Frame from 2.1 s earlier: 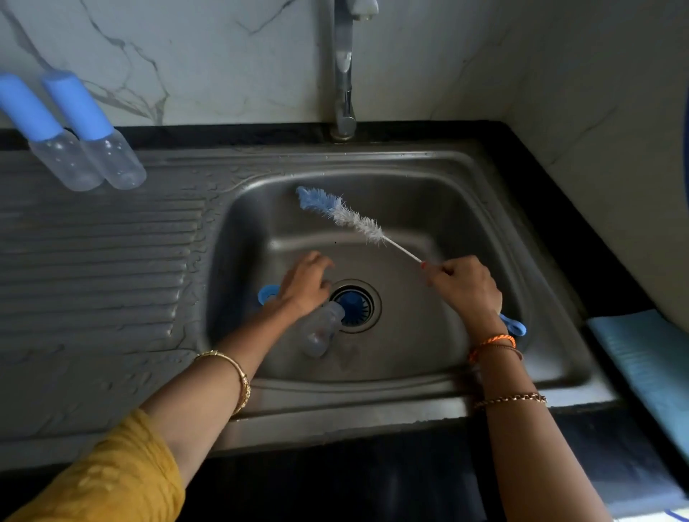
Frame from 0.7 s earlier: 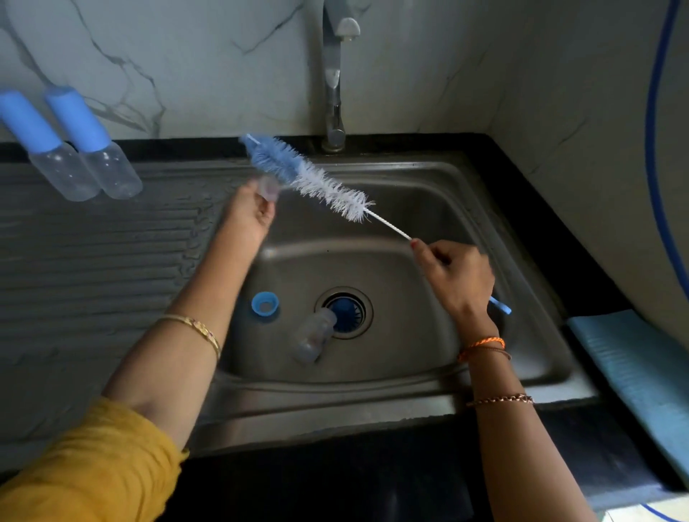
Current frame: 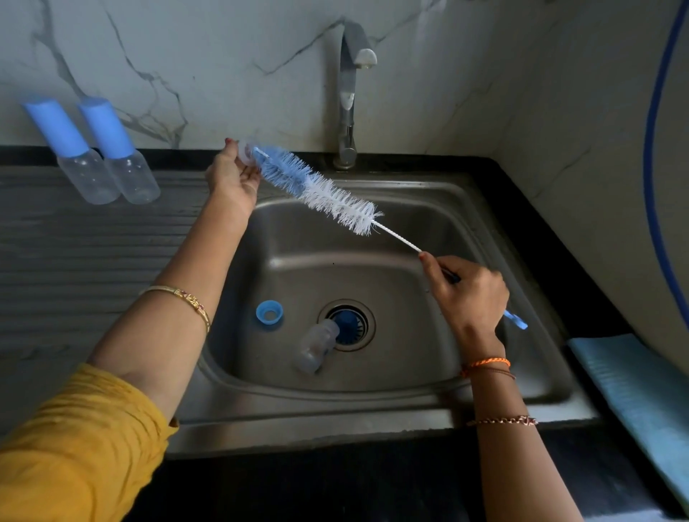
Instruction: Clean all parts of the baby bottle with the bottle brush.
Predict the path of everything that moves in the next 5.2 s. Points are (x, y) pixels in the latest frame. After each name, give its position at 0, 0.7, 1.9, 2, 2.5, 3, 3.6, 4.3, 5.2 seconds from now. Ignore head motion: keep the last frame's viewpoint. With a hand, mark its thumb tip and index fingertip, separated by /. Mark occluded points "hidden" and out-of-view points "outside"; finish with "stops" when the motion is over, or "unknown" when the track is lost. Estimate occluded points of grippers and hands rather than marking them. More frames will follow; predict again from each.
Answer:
blue and white bottle brush: (390, 231) (345, 260) (366, 237) (356, 243) (365, 255) (358, 244) (409, 244) (397, 274) (412, 280)
clear bottle nipple: (245, 152) (231, 147) (223, 170) (221, 170) (243, 166) (210, 141) (234, 183) hidden hidden
left hand: (236, 139)/(248, 145) (233, 136)/(243, 134) (214, 152)/(226, 159) (215, 154)/(222, 157) (239, 154)/(242, 151) (208, 133)/(218, 130) (228, 165)/(229, 175) (308, 312)/(300, 313) (306, 297)/(308, 292)
right hand: (426, 250)/(429, 262) (374, 283)/(392, 308) (417, 254)/(426, 263) (404, 264)/(414, 281) (416, 282)/(423, 315) (400, 277)/(400, 302) (455, 266)/(458, 286) (427, 276)/(431, 295) (438, 279)/(442, 301)

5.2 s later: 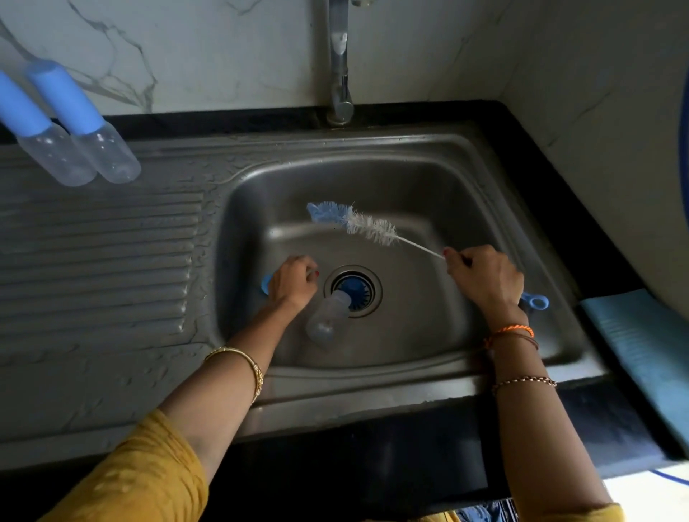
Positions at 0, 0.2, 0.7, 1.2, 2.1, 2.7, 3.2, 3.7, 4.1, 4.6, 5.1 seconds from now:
blue and white bottle brush: (420, 248) (424, 247) (426, 246) (425, 251) (427, 252) (421, 223) (401, 206) (336, 235) (350, 208) (363, 178) (364, 192)
blue dome bottle cap: (352, 291) (352, 291) (352, 291) (352, 291) (361, 291) (286, 196) (227, 145) (226, 127) (210, 133) (218, 109) (209, 113)
left hand: (311, 270)/(312, 264) (332, 279)/(331, 274) (361, 311)/(335, 272) (355, 327)/(323, 282) (360, 298)/(352, 273) (274, 181)/(282, 198) (208, 127)/(226, 141) (216, 100)/(221, 98) (202, 98)/(206, 112) (213, 72)/(205, 76) (197, 73)/(196, 77)
right hand: (448, 246)/(452, 267) (445, 245)/(455, 268) (445, 244)/(456, 268) (442, 250)/(454, 270) (446, 253)/(454, 270) (448, 236)/(457, 253) (442, 231)/(449, 243) (370, 263)/(391, 295) (409, 241)/(418, 246) (419, 223)/(438, 270) (415, 240)/(433, 273)

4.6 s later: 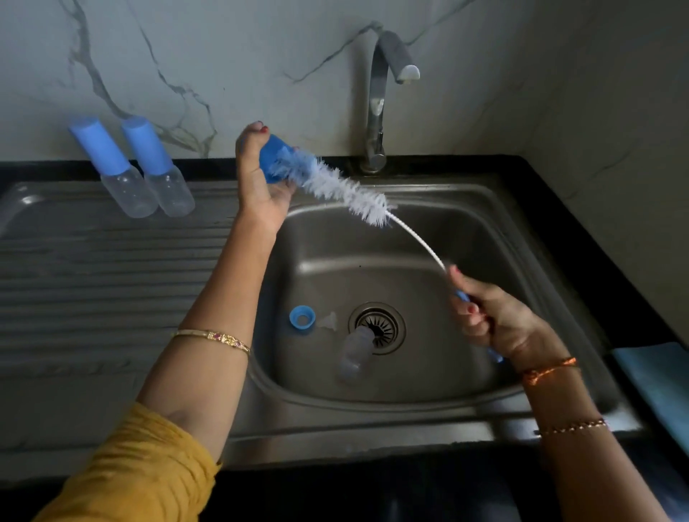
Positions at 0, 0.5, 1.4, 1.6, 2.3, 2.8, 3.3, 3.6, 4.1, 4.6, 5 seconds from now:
blue and white bottle brush: (398, 221) (397, 232) (401, 258) (427, 259) (420, 257) (418, 289) (463, 294) (458, 304) (459, 303) (507, 249) (561, 238)
blue dome bottle cap: (274, 158) (269, 161) (289, 166) (294, 194) (290, 190) (301, 199) (358, 285) (354, 290) (351, 288) (372, 288) (391, 288)
left hand: (276, 129)/(268, 132) (265, 131)/(263, 133) (296, 144)/(278, 141) (290, 168)/(284, 173) (293, 164)/(285, 169) (289, 184)/(287, 174) (375, 271)/(363, 268) (369, 287)/(355, 273) (369, 299)/(339, 262) (397, 280)/(364, 255) (408, 301)/(381, 271)
right hand: (449, 263)/(467, 309) (444, 278)/(461, 310) (444, 293)/(452, 308) (473, 270)/(475, 282) (464, 282)/(471, 291) (456, 308)/(467, 330) (478, 302)/(482, 325) (470, 310)/(470, 325) (466, 307)/(469, 322) (532, 281)/(525, 284) (584, 257)/(576, 262)

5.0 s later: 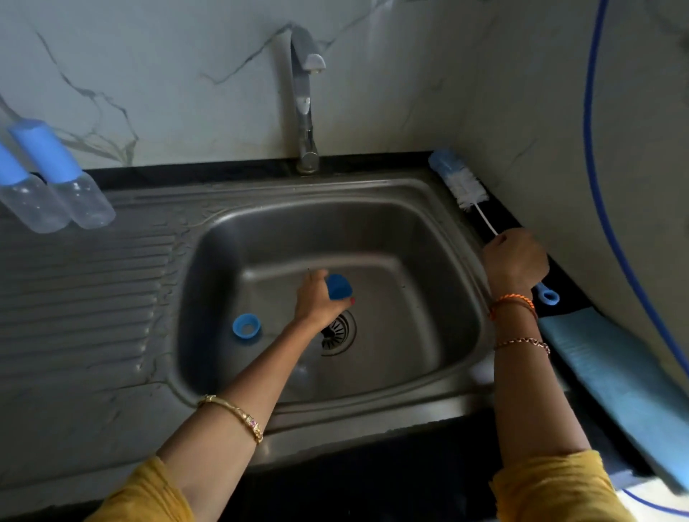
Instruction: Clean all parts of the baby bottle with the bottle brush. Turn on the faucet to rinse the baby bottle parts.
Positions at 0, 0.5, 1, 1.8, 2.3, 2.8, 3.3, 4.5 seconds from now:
small clear baby bottle with cartoon print: (303, 367) (303, 367) (303, 367) (303, 367) (306, 363) (303, 363) (304, 362) (312, 229)
left hand: (353, 298)/(325, 271) (342, 312)/(324, 288) (340, 323)/(318, 297) (314, 284)/(295, 266) (329, 329)/(318, 308) (315, 337)/(297, 318) (316, 342)/(296, 330) (312, 219)/(311, 210)
right hand: (506, 237)/(502, 244) (511, 239)/(504, 245) (502, 234)/(508, 217) (346, 204)/(340, 207) (313, 144)/(302, 154) (306, 147)/(307, 152) (305, 148)/(305, 150) (321, 210)/(316, 210)

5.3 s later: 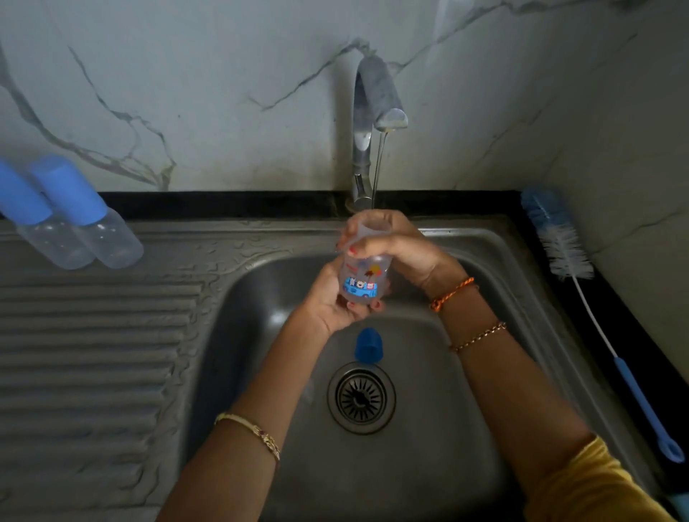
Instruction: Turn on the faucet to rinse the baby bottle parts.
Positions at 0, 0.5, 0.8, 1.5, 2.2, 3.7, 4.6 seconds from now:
small clear baby bottle with cartoon print: (366, 266) (357, 260) (353, 267) (355, 270) (361, 271) (364, 260) (374, 252)
left hand: (357, 251)/(376, 271) (333, 251)/(355, 264) (330, 260)/(354, 273) (332, 264)/(355, 277) (350, 246)/(363, 248) (325, 262)/(352, 269) (358, 228)/(360, 220)
right hand: (344, 254)/(342, 233) (360, 178)/(351, 189) (355, 180)/(353, 193) (357, 180)/(355, 193) (358, 225)/(365, 223) (350, 235)/(377, 201) (379, 221)/(387, 219)

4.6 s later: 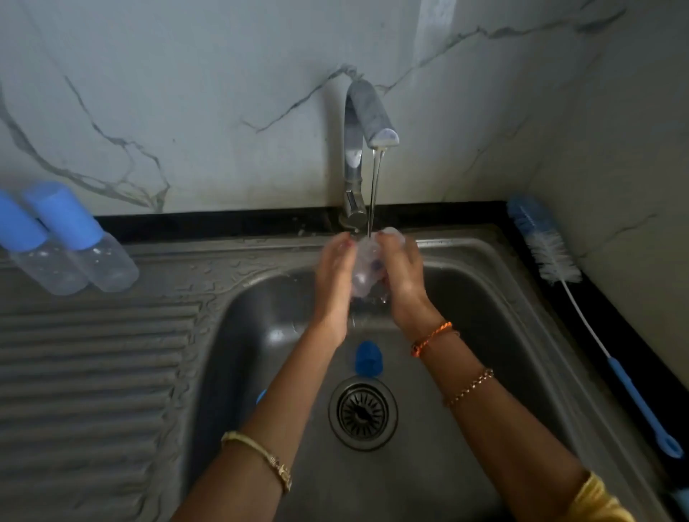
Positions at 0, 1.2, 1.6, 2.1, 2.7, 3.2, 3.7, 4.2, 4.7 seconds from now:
small clear baby bottle with cartoon print: (370, 264) (342, 244) (382, 220) (359, 272) (378, 259) (352, 269) (376, 257) (357, 263) (357, 261)
left hand: (354, 241)/(356, 233) (315, 241)/(342, 242) (318, 256)/(341, 267) (325, 275)/(352, 284) (366, 213)/(360, 212) (345, 251)/(357, 267) (388, 249)/(375, 212) (343, 254)/(357, 257) (334, 264)/(350, 270)
right hand: (374, 234)/(381, 232) (327, 261)/(336, 226) (352, 217)/(384, 198) (338, 254)/(362, 231) (375, 233)/(360, 243) (333, 216)/(347, 233) (388, 248)/(366, 252) (348, 248)/(375, 221) (354, 236)/(370, 224)

